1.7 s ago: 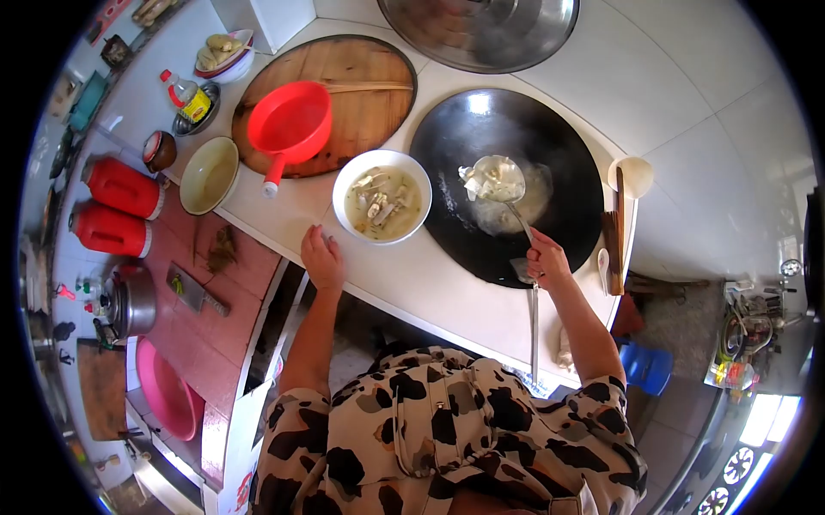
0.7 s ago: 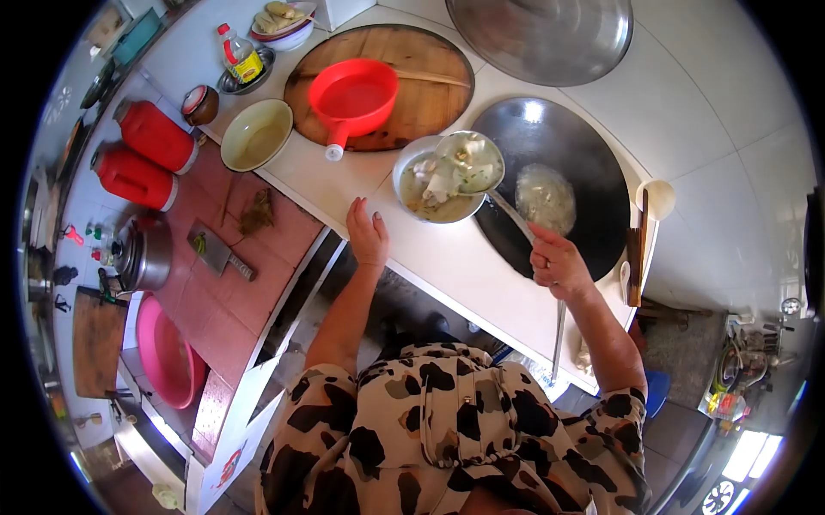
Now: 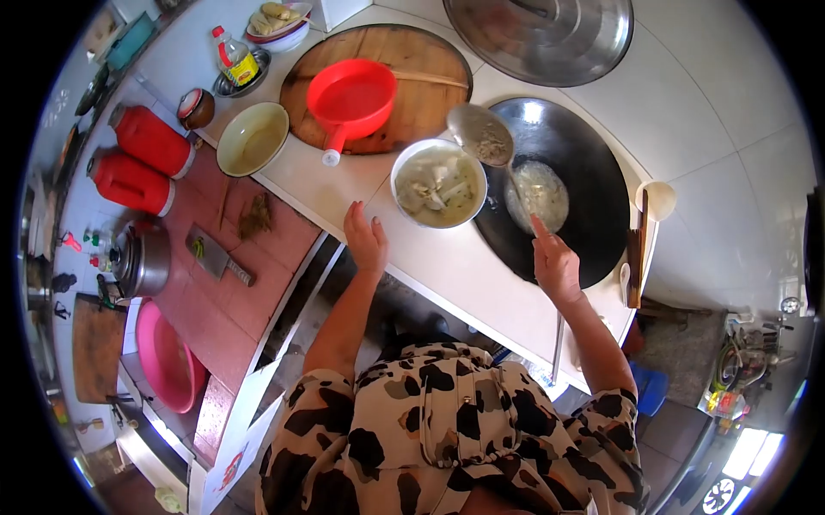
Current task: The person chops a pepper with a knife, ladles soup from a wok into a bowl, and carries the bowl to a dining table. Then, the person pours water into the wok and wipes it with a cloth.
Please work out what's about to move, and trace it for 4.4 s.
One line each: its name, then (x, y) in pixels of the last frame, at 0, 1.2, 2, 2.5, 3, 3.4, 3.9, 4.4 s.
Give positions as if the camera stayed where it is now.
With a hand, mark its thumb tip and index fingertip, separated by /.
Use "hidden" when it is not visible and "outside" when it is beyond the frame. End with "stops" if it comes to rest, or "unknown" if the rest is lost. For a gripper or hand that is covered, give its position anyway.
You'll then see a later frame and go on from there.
metal ladle: (505, 165) (563, 213) (518, 193) (487, 188) (577, 184) (545, 220) (568, 205) (534, 190)
right hand: (541, 241)/(538, 216) (578, 255)/(574, 243) (569, 246)/(558, 227) (535, 256)/(524, 232) (588, 223)/(586, 205) (567, 251)/(561, 243) (596, 247)/(589, 234) (583, 242)/(572, 225)

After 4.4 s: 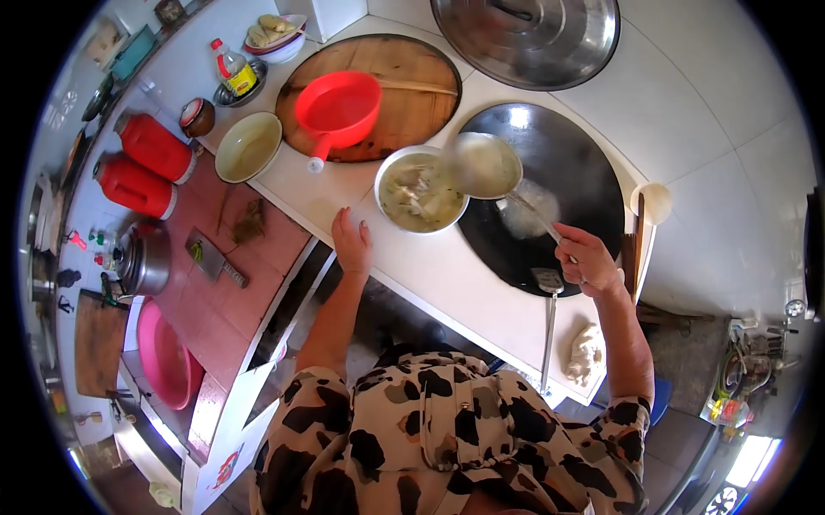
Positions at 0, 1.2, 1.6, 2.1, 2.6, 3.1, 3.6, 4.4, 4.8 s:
metal ladle: (511, 192) (464, 202) (542, 184) (572, 196) (556, 222) stops
cream cloth: (584, 354) (584, 354) (584, 354) (584, 354) (584, 354) (603, 349) (610, 401) (403, 347) (415, 331)
left hand: (362, 224)/(348, 209) (363, 224)/(349, 209) (373, 231)/(357, 215) (414, 227)/(408, 223) (406, 237)/(406, 238) (507, 333)/(511, 334) (507, 370)/(516, 364) (350, 351)/(358, 334) (341, 331)/(350, 312)
right hand: (562, 244)/(552, 227) (515, 263)/(506, 241) (561, 246)/(563, 231) (584, 233)/(583, 225) (583, 266)/(579, 250) (581, 374)/(597, 359) (629, 389)/(622, 380) (491, 332)/(481, 328) (509, 322)/(509, 313)

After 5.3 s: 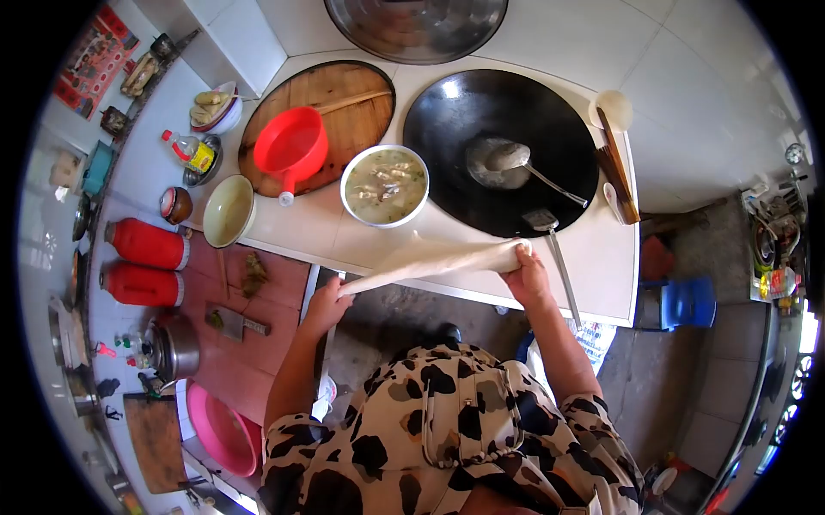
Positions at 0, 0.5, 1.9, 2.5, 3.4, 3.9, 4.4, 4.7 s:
white soup bowl: (384, 187) (384, 187) (378, 178) (380, 179) (524, 292) (618, 412) (607, 510) outside
cream cloth: (438, 264) (391, 251) (383, 243) (377, 245) (470, 341) (542, 421) (549, 493) outside
left hand: (352, 296)/(346, 292) (310, 246)/(310, 245) (324, 173)/(347, 162) (323, 168)/(350, 159) (464, 231)/(497, 228) (619, 343)/(626, 348) (644, 464)/(637, 468) outside
right hand: (521, 243)/(513, 240) (466, 227)/(468, 225) (419, 175)/(429, 168) (428, 181)/(432, 172) (580, 327)/(577, 302) (631, 455)/(634, 431) outside outside

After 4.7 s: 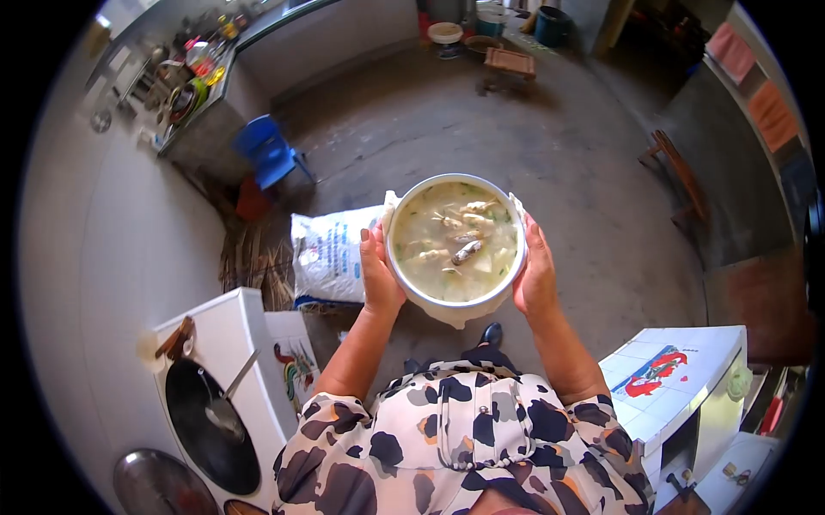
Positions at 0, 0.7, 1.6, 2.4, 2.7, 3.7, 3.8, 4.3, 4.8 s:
white soup bowl: (456, 241) (648, 84) (662, 32) (675, 18) stops
cream cloth: (456, 315) (640, 124) (658, 46) (672, 25) stops
left hand: (361, 231)/(396, 208) (589, 70)/(597, 76) (633, 27)/(636, 32) (658, 14)/(661, 18) (665, 19)/(668, 23) stops
right hand: (536, 223)/(514, 206) (669, 114)/(655, 108) (678, 53)/(670, 50) (685, 34)/(679, 33) (688, 40)/(685, 38) stops

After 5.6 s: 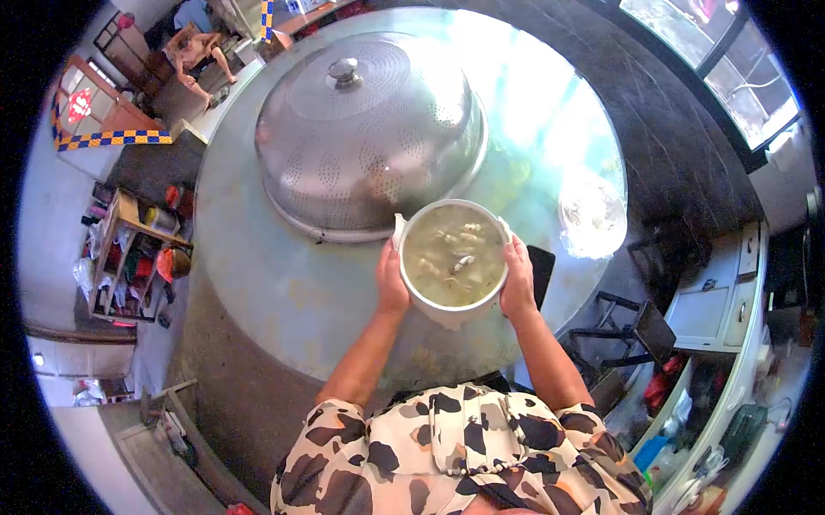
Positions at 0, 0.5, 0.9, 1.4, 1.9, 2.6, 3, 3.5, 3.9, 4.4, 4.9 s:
white soup bowl: (454, 255) (458, 234) (449, 221) (449, 221) (449, 221) (449, 221) (460, 223) (455, 220) (439, 193) (420, 167) hidden
cream cloth: (450, 319) (454, 303) (444, 341) (419, 323) (426, 327) stops
perforated metal dome food cover: (370, 135) (370, 135) (370, 135) (360, 132) (349, 108) (360, 12) (367, 46) (371, 38) (374, 39) (395, 53) (395, 121)
left hand: (394, 250)/(401, 232) (390, 236)/(397, 224) (382, 328)/(378, 315) (320, 228)/(325, 231) (285, 194)/(292, 192) (325, 115)/(326, 104) (485, 276)/(495, 283) (475, 265)/(489, 272) (452, 234)/(465, 241) (420, 200)/(431, 210) (414, 237)/(417, 233)
right hand: (510, 244)/(503, 230) (524, 230)/(513, 218) (520, 312)/(512, 306) (475, 314)/(481, 301) (476, 305)/(512, 272) (428, 4)/(414, 13) (421, 29)/(414, 37) (423, 16)/(416, 25) (446, 20)/(437, 28) (486, 77)/(484, 80) (445, 193)/(437, 196)

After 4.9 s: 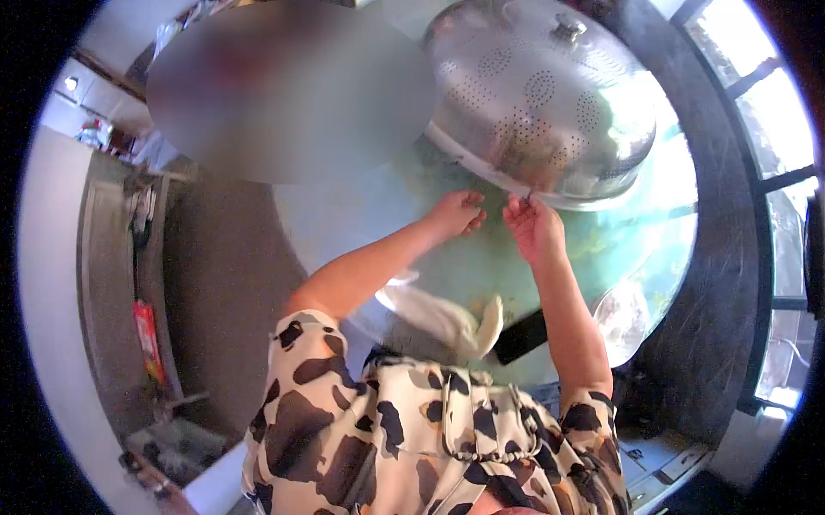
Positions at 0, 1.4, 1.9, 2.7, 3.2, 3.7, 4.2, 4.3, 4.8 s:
cream cloth: (442, 319) (230, 381) (174, 406) outside outside outside hidden hidden hidden
left hand: (477, 206)/(482, 204) (192, 379)/(210, 382) (153, 432)/(156, 422) unknown
right hand: (532, 195)/(524, 192) (262, 228)/(261, 227) (142, 401)/(145, 401) outside unknown

